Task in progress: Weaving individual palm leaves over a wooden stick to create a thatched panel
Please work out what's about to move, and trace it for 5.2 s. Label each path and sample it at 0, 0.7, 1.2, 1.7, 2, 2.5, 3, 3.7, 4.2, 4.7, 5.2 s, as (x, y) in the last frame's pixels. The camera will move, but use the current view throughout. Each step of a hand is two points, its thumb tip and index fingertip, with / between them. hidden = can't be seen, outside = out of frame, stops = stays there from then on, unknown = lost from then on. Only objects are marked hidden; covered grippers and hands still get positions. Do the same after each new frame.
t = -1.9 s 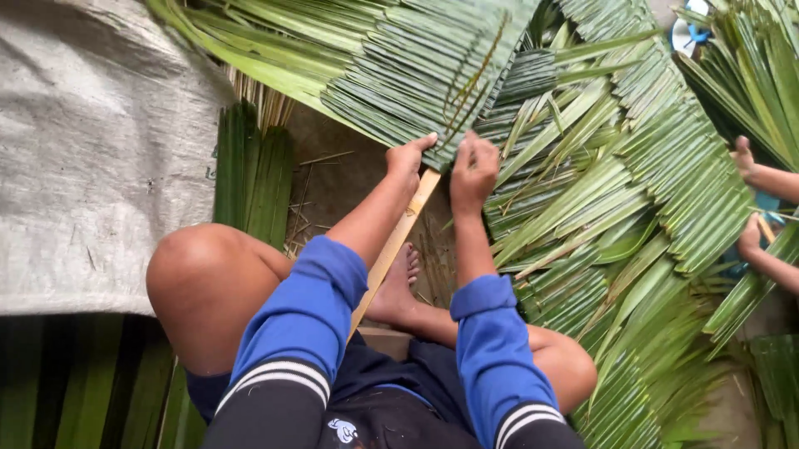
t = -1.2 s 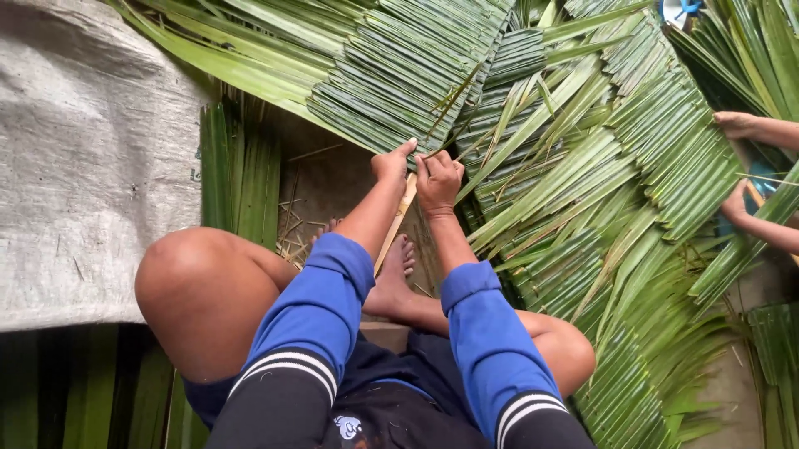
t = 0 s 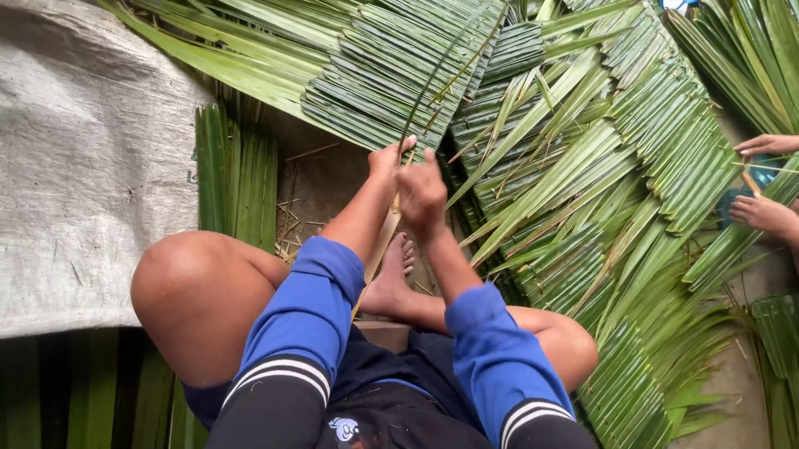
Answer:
long green palm leaf: hidden hidden hidden hidden hidden hidden hidden (210, 167) (170, 102) (349, 85) (635, 242)
thin stitching strip: (431, 77) (406, 162) (362, 108) (360, 112) (359, 113) (385, 184) (462, 90) stops
left hand: (412, 139)/(404, 149) (414, 135)/(405, 148) (420, 133)/(405, 144) (415, 137)/(401, 145) (417, 139)/(403, 146) (417, 134)/(404, 143) (307, 169)/(298, 172) (248, 195)/(243, 189) (193, 123)/(140, 123) (364, 126)/(397, 104) (284, 130)/(279, 118)
right hand: (392, 177)/(394, 177) (393, 180)/(390, 183) (394, 197)/(382, 198) (394, 206)/(382, 211) (393, 208)/(382, 214) (389, 214)/(380, 211) (409, 237)/(406, 228) (410, 236)/(405, 233) (418, 241)/(413, 236) (405, 228)/(421, 185) (655, 245)/(693, 239)

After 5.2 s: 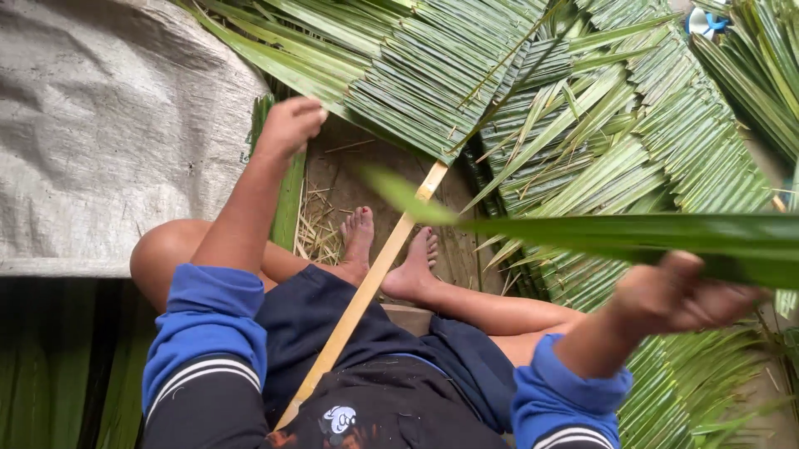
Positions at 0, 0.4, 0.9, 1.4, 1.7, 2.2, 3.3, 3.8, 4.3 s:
long green palm leaf: (674, 243) (576, 250) (490, 256) (507, 245) (512, 246) (441, 189) (417, 176) (438, 195) (441, 200)
long green palm leaf: hidden hidden (275, 151) (286, 139) (275, 84) (398, 23) (614, 244) (451, 178) (453, 183)
left hand: (325, 116)/(320, 104) (293, 188)/(279, 168) (289, 191)/(277, 169) (294, 149)/(278, 141) (287, 100)/(281, 85) (382, 114)/(378, 80) (385, 143)/(376, 122) (422, 180)/(421, 175) (425, 185)/(423, 184)

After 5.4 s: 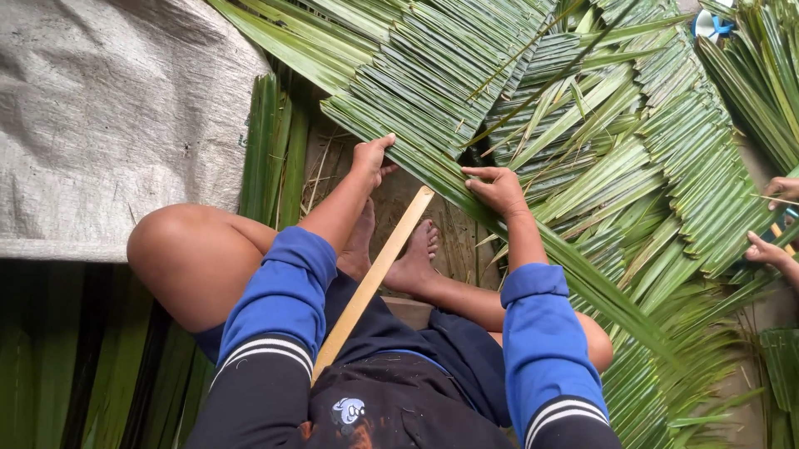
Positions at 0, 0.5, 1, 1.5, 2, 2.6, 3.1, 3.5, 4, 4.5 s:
long green palm leaf: (468, 193) (469, 194) (469, 195) (468, 196) (467, 196) (462, 190) (419, 165) (387, 157) (364, 129) (357, 133)
long green palm leaf: (474, 182) (475, 183) (475, 183) (476, 185) (475, 185) (470, 180) (424, 155) (392, 141) (372, 114) (365, 120)
left hand: (391, 135)/(379, 144) (396, 136)/(384, 147) (396, 136)/(383, 148) (416, 146)/(403, 158) (431, 157)/(419, 164) (432, 164)/(418, 169) (429, 163)/(415, 169) (428, 160)/(414, 172) (367, 92)/(345, 106) (352, 107)/(334, 121)
right hand: (468, 187)/(465, 172) (467, 186)/(463, 171) (468, 186)/(464, 171) (472, 187)/(468, 171) (473, 187)/(469, 172) (469, 187)/(468, 181) (443, 167)/(443, 171) (441, 159)/(448, 162) stops

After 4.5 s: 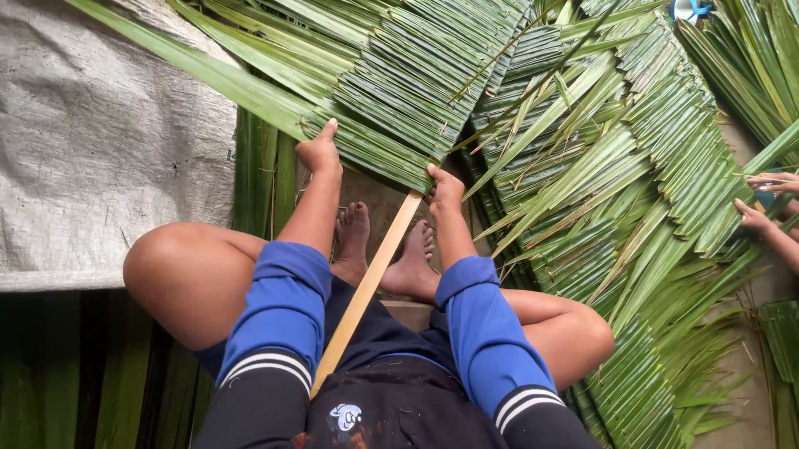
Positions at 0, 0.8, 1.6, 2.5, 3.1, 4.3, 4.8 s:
thatched palm panel on a wooden stick: (432, 72) (432, 72) (438, 74) (438, 67) (449, 46) (432, 66) (432, 65)
long green palm leaf: (343, 145) (342, 152) (354, 139) (356, 126) stops
long green palm leaf: (351, 131) (347, 140) (359, 126) (363, 114) stops
thin stitching strip: (514, 106) (514, 106) (514, 106) (514, 106) (502, 60) (472, 106) (483, 90)
left hand: (336, 120)/(319, 134) (330, 131)/(328, 153) (395, 134)/(381, 152) (406, 134)/(394, 152) stops
right hand: (433, 166)/(436, 170) (448, 173)/(439, 174) (456, 153)/(450, 157) (467, 118)/(473, 110) (459, 90)/(458, 88) (442, 140)/(441, 141) (432, 148)/(436, 149)

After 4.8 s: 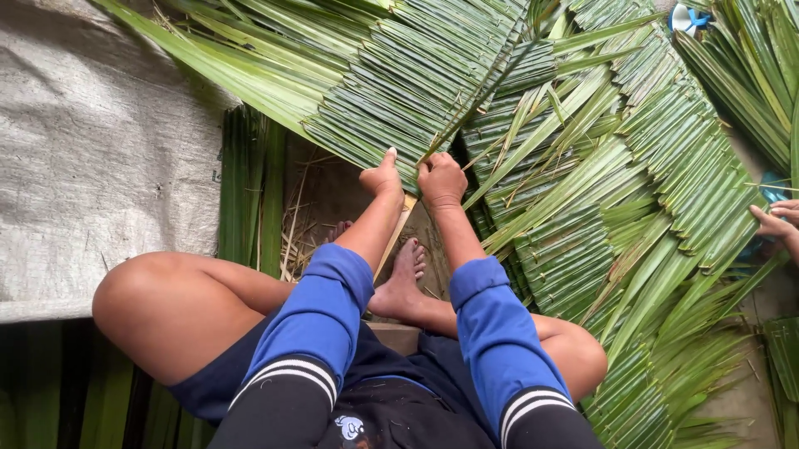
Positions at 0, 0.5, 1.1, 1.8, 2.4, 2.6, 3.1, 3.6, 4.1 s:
thin stitching strip: (462, 112) (437, 81) (426, 151) (430, 137) (436, 144) (429, 141) (445, 141) (432, 172) (471, 108)
left hand: (392, 149)/(382, 166) (398, 134)/(385, 155) (398, 136)/(383, 155) (393, 140)/(382, 158) (394, 144)/(381, 162) (391, 144)/(380, 163) (393, 149)/(382, 165) (396, 151)/(383, 168) (399, 157)/(386, 174)
right hand: (420, 165)/(424, 165) (438, 172)/(440, 165) (410, 200)/(419, 188) (414, 179)/(415, 176) (409, 185)/(410, 183) (421, 179)/(421, 176) (427, 170)/(427, 168) (438, 171)/(437, 172) (493, 96)/(494, 82)

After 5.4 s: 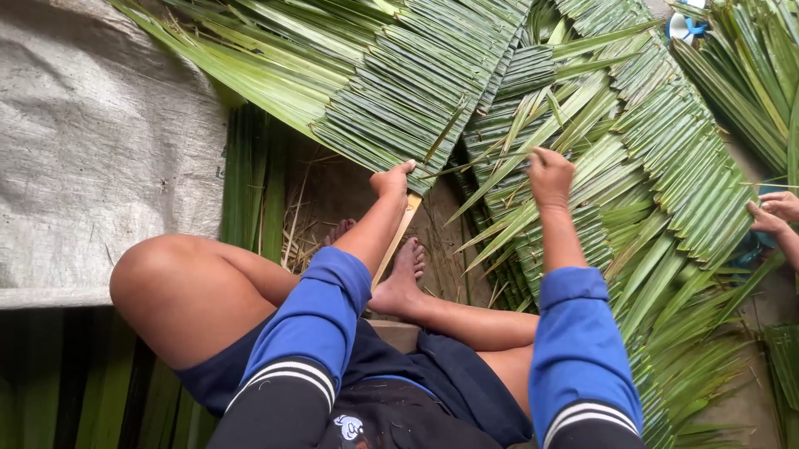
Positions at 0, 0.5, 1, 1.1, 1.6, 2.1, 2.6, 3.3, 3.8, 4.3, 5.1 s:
thatched palm panel on a wooden stick: (422, 85) (420, 85) (422, 88) (418, 79) (426, 57) (426, 58) (428, 66) (426, 65) (423, 66) (420, 64) (430, 72)
long green palm leaf: (347, 150) (343, 150) (343, 150) (341, 143) (355, 108) (351, 120) (354, 122) (355, 119) (352, 119) (351, 120) (358, 126)
long green palm leaf: (353, 137) (349, 139) (349, 139) (346, 132) (361, 97) (358, 109) (360, 112) (362, 109) (359, 109) (357, 109) (365, 115)
thin stitching strip: (499, 156) (453, 144) (446, 146) (445, 141) (443, 63) (451, 99) (452, 101) (455, 115) (451, 108) (462, 88) (406, 82)
left hand: (409, 163)/(393, 173) (409, 162)/(393, 171) (410, 160)/(394, 169) (409, 157)/(392, 166) (427, 121)/(407, 133) (419, 135)/(403, 145) (420, 136)/(403, 147) (421, 137)/(404, 148) (416, 139)/(405, 151) (420, 136)/(401, 149) (431, 147)/(417, 156)
right hand: (529, 155)/(527, 151) (441, 137)/(437, 139) (430, 141)/(428, 142) (437, 143)/(437, 138) (445, 145)/(456, 133) (423, 150)/(428, 149) (417, 163)/(427, 159) (420, 159)/(428, 158) (411, 170)/(421, 160) (408, 177)/(420, 160) (418, 178)/(413, 179)

